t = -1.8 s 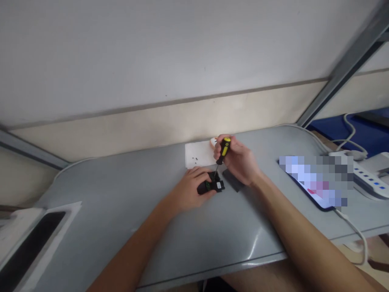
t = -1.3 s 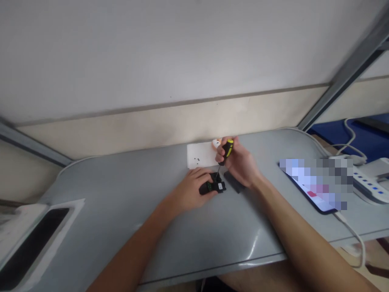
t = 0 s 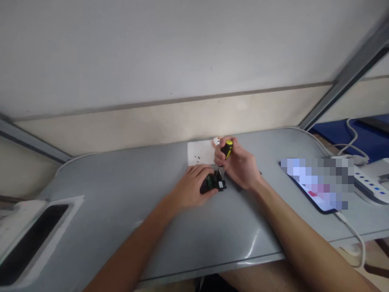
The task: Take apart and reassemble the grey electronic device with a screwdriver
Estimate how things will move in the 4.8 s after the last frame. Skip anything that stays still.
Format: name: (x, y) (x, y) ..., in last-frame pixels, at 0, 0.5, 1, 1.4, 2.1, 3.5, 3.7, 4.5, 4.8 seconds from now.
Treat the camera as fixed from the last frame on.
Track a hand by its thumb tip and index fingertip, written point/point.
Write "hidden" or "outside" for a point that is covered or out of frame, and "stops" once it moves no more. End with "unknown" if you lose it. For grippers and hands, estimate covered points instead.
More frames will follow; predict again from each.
black and yellow screwdriver: (226, 152) (227, 151) (228, 149) (229, 150) (228, 150) (251, 138) (249, 140) (205, 150) (209, 150)
left hand: (215, 189)/(216, 177) (216, 190)/(218, 176) (215, 190)/(218, 176) (216, 190)/(218, 177) (216, 189)/(217, 177) (207, 163)/(207, 165) (217, 155)/(217, 157) (196, 169)/(197, 177) (196, 170)/(197, 178)
right hand: (233, 135)/(225, 147) (235, 134)/(226, 146) (238, 132)/(227, 145) (235, 134)/(227, 145) (234, 137)/(228, 146) (266, 123)/(258, 131) (264, 122)/(254, 135) (209, 130)/(206, 147) (212, 132)/(209, 148)

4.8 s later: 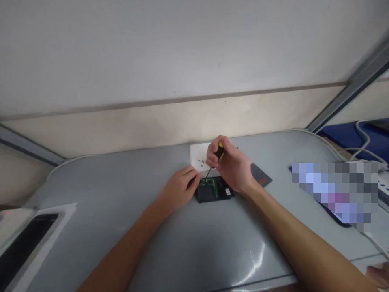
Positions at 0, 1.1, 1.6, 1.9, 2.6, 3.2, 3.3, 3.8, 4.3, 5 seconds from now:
right hand: (222, 135)/(218, 152) (226, 131)/(212, 144) (227, 129)/(214, 145) (225, 130)/(216, 146) (228, 131)/(214, 146) (226, 133)/(217, 150) stops

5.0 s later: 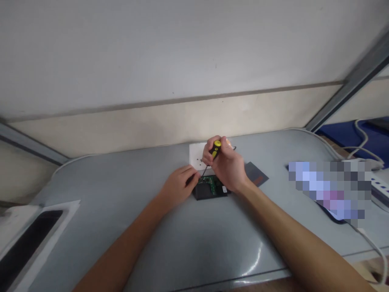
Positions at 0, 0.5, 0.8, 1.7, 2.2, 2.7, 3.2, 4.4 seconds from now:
black and yellow screwdriver: (214, 151) (215, 151) (215, 151) (215, 152) (219, 148) (240, 137) (248, 131) (238, 160)
grey device cover with red lettering: (255, 174) (255, 174) (255, 174) (255, 174) (255, 174) (255, 174) (255, 174) (242, 177)
left hand: (199, 174)/(199, 181) (199, 174)/(198, 182) (199, 174)/(198, 182) (199, 174)/(199, 181) (202, 178)/(202, 180) (206, 164)/(206, 167) (214, 160)/(216, 160) (221, 191)/(222, 170)
right hand: (222, 133)/(213, 149) (222, 134)/(213, 150) (222, 134)/(213, 149) (223, 134)/(213, 149) (230, 129)/(219, 146) (257, 116)/(239, 132) (260, 115)/(242, 129) (235, 171)/(235, 167)

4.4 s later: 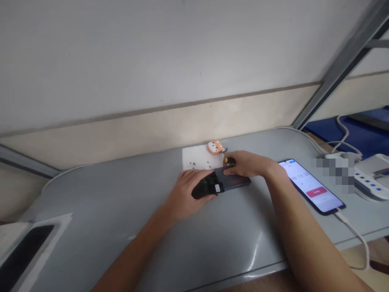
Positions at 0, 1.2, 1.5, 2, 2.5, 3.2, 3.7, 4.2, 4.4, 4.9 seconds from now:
black and yellow screwdriver: (229, 161) (228, 161) (226, 161) (227, 162) (227, 166) (233, 192) (214, 192) (216, 187) (216, 185) (231, 169)
green circuit board: (210, 185) (223, 213) (223, 213) (223, 213) (223, 213) (214, 188) (199, 185) (200, 188) (201, 187) (210, 187)
dark grey device base shell: (204, 187) (199, 186) (199, 187) (199, 187) (198, 186) (201, 188) (196, 191) (196, 193) (197, 191) (205, 191)
left hand: (213, 194)/(213, 173) (188, 183)/(188, 185) (187, 181)/(188, 185) (188, 180)/(187, 188) (186, 177)/(188, 181) (181, 178)/(185, 181) (180, 182)/(186, 184) (181, 193)/(183, 185) (183, 193)/(185, 181) (212, 196)/(212, 177)
right hand: (227, 173)/(227, 168) (224, 173)/(224, 168) (223, 172)/(223, 168) (223, 174)/(221, 166) (226, 172)/(223, 169) (224, 198)/(214, 185) (209, 197)/(202, 189) (207, 195)/(204, 187) (208, 195)/(206, 185) (229, 183)/(221, 172)

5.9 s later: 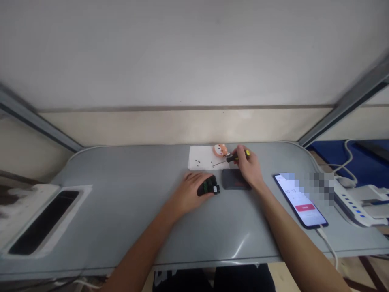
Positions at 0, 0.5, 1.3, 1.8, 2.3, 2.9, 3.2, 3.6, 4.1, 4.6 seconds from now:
black and yellow screwdriver: (235, 157) (247, 155) (244, 160) (232, 164) (231, 165) (231, 169) (229, 170) (218, 163) (225, 158) (225, 160)
left hand: (212, 193)/(214, 177) (212, 193)/(213, 177) (211, 194)/(212, 178) (204, 180)/(205, 182) (202, 179)/(205, 182) (209, 192)/(212, 176) (209, 191)/(211, 180) (209, 191)/(209, 186) stops
right hand: (239, 145)/(233, 156) (259, 140)/(247, 152) (253, 143)/(243, 158) (239, 148)/(232, 162) (234, 152)/(230, 164) (227, 158)/(227, 170) (225, 159)/(227, 170) (211, 156)/(218, 165) (220, 151)/(217, 161) (221, 154)/(224, 161)

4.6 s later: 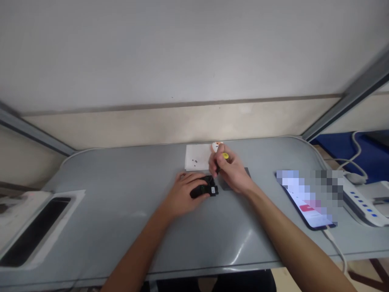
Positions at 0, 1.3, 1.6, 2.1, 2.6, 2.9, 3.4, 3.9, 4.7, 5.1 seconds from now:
black and yellow screwdriver: (222, 161) (224, 160) (231, 156) (239, 153) (230, 157) (228, 158) (229, 160) (227, 161) (221, 163) (219, 163)
left hand: (207, 193)/(209, 186) (208, 194)/(208, 187) (208, 194)/(208, 187) (208, 194)/(208, 187) (206, 188)/(207, 185) (206, 186)/(206, 188) (207, 188)/(206, 188) (206, 187)/(206, 188) (209, 194)/(211, 177) (209, 193)/(210, 179)
right hand: (217, 155)/(221, 162) (230, 147)/(221, 157) (242, 138)/(232, 149) (254, 130)/(242, 146) (242, 136)/(233, 150) (240, 137)/(230, 152) (242, 137)/(232, 154) (238, 142)/(226, 157) (226, 151)/(218, 160) (224, 152)/(216, 162)

